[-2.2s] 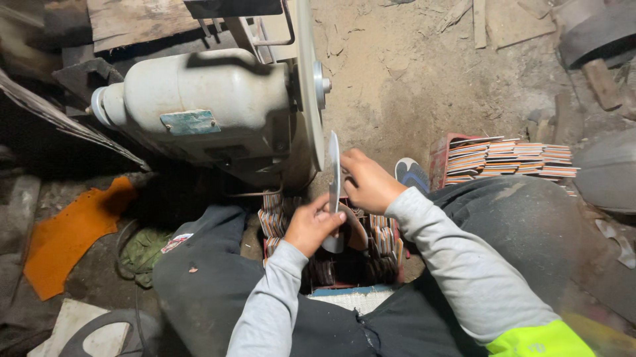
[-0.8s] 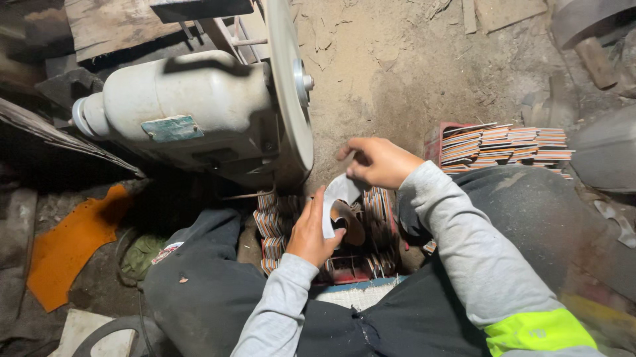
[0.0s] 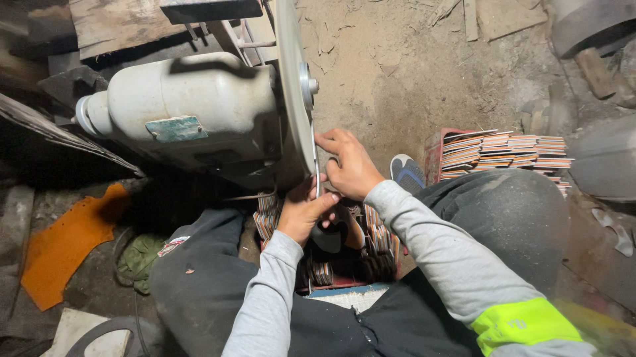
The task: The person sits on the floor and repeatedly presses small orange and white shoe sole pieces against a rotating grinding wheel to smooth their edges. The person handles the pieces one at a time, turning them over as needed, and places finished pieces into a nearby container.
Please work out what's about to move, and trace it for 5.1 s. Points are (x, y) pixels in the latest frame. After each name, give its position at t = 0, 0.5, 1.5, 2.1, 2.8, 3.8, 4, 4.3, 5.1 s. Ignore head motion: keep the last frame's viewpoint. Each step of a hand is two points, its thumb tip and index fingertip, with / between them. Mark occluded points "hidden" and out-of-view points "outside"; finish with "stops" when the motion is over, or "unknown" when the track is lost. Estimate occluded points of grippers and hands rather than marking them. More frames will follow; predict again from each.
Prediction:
curved white-grey sole piece: (316, 164) (325, 179) (325, 183) (317, 163) (339, 190) (333, 206) (341, 212) (339, 211) (354, 226)
curved white-grey sole piece: (327, 240) (327, 240) (327, 240) (327, 240) (327, 240) (308, 214) (307, 213) (306, 213) (329, 180)
left hand: (333, 198)/(328, 179) (346, 223)/(325, 190) (340, 220)/(317, 193) (336, 198)/(334, 178) (360, 234)/(352, 203) (322, 218)/(305, 205) (322, 217)/(306, 203) (322, 216)/(305, 202) (328, 195)/(340, 194)
right hand: (333, 162)/(315, 138) (346, 175)/(333, 170) (349, 188)/(341, 183) (333, 163)/(319, 152) (347, 189)/(339, 181) (339, 231)/(337, 217) (331, 242)/(326, 229) (332, 250)/(326, 228) (330, 220)/(339, 198)

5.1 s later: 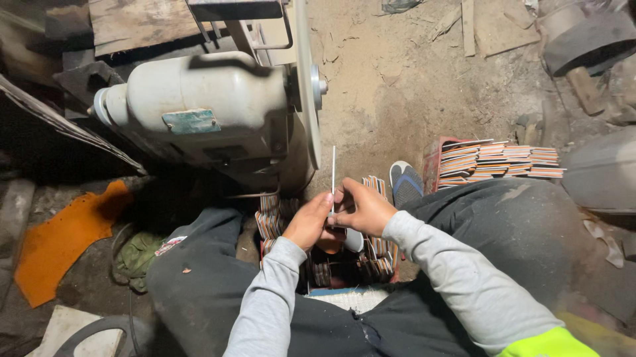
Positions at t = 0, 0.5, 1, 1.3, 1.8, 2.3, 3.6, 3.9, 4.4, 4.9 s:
curved white-grey sole piece: (333, 180) (330, 163) (324, 158) (324, 170) (331, 164) (324, 164) (321, 166) (331, 186) (322, 155) (334, 201)
left hand: (330, 196)/(342, 196) (337, 204)/(340, 185) (328, 193)/(331, 181) (331, 219)/(335, 198) (338, 209)/(339, 186) (332, 208)/(333, 192) (326, 208)/(328, 190) (329, 236)/(325, 211) (326, 192)/(327, 181) (343, 244)/(342, 229)
right hand: (332, 221)/(340, 200) (341, 178)/(334, 147) (335, 173)/(324, 140) (340, 190)/(327, 159) (340, 172)/(331, 150) (336, 173)/(324, 142) (335, 181)/(323, 149) (351, 200)/(333, 188) (333, 169)/(323, 138) (353, 238)/(333, 200)

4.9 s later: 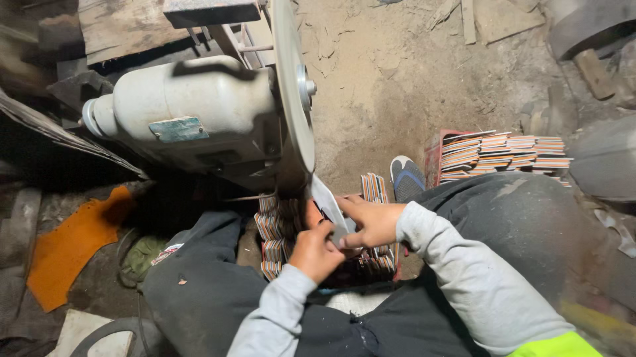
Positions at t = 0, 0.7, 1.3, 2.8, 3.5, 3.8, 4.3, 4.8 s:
curved white-grey sole piece: (327, 205) (323, 169) (314, 175) (316, 168) (327, 183) (316, 166) (329, 202) (345, 181)
left hand: (339, 247)/(337, 231) (336, 207)/(332, 188) (324, 203)/(328, 191) (325, 197)/(331, 186) (342, 215)/(338, 197) (324, 198)/(330, 190) (327, 233)/(309, 199) (330, 221)/(314, 220)
right hand: (348, 242)/(327, 203) (334, 163)/(320, 150) (336, 176)/(315, 153) (329, 170)/(317, 151) (341, 186)/(331, 175) (331, 174)/(317, 154) (358, 183)/(342, 179) (356, 189)/(360, 179)

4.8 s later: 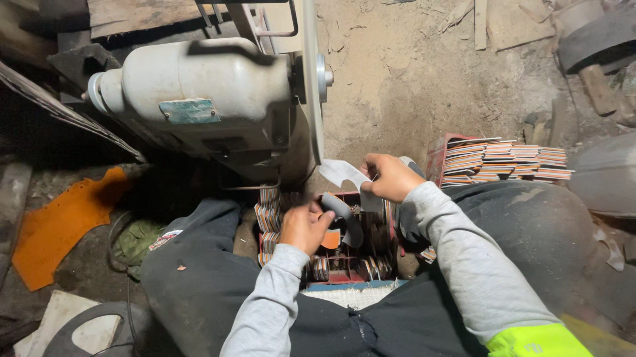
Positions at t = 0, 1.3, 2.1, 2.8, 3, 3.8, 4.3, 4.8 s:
curved white-grey sole piece: (353, 177) (341, 191) (341, 209) (353, 224) stops
curved orange sole piece: (329, 238) (329, 238) (309, 209) (333, 203) (349, 201) (331, 154) (343, 177) (328, 164)
left hand: (334, 216)/(317, 214) (339, 240)/(335, 206) (320, 219)/(308, 195) (322, 211)/(313, 201) (335, 227)/(348, 225) (335, 194)/(331, 175) (340, 219)/(326, 189) (337, 210)/(336, 188)
right hand: (363, 185)/(367, 175) (349, 195)/(352, 183) (332, 239)/(325, 221) (367, 191)/(358, 178) (370, 171)/(367, 164) (344, 161)/(330, 139) (356, 177)/(342, 163) (341, 174)/(328, 149)

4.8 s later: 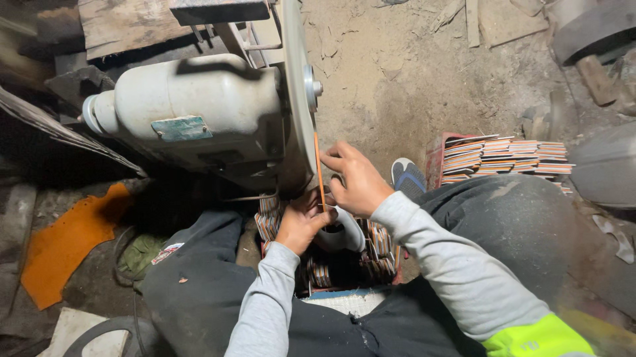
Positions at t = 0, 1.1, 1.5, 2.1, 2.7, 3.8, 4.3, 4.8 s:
curved orange sole piece: (319, 172) (329, 192) (321, 161) (320, 167) (341, 196) (321, 168) (325, 164) (320, 167)
left hand: (334, 215)/(332, 193) (340, 235)/(331, 208) (329, 199)/(330, 184) (331, 206)/(334, 200) (343, 236)/(318, 193) (342, 208)/(337, 194) (346, 201)/(341, 182) (344, 207)/(337, 193)
right hand: (335, 180)/(321, 156) (346, 196)/(328, 181) (335, 170)/(322, 142) (335, 182)/(322, 149) (364, 196)/(358, 174) (346, 175)/(324, 153) (336, 165)/(324, 149) (338, 174)/(321, 154)

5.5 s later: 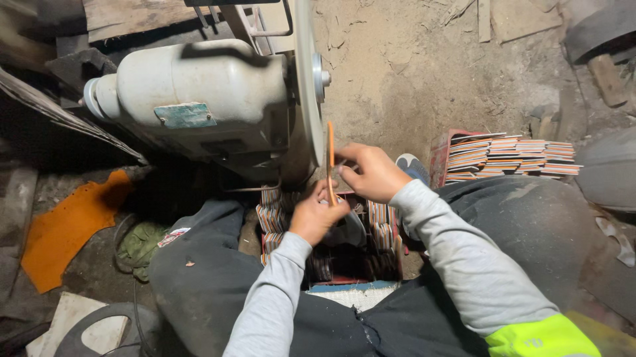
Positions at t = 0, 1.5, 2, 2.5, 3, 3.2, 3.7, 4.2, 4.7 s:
curved orange sole piece: (330, 164) (336, 164) (324, 156) (336, 180) (324, 160) (322, 170) (333, 160) (324, 151) (335, 191)
left hand: (349, 204)/(338, 182) (348, 210)/(336, 187) (337, 199)/(333, 181) (337, 222)/(329, 199) (333, 203)/(334, 185) (331, 216)/(332, 198) (339, 207)/(334, 188) (336, 191)/(336, 179) (343, 236)/(331, 208)
right hand: (343, 169)/(329, 153) (340, 160)/(338, 146) (342, 163)/(327, 140) (357, 183)/(342, 177) (337, 169)/(324, 146) (337, 184)/(322, 161) (345, 168)/(333, 150) (339, 160)/(322, 133) (353, 215)/(337, 189)

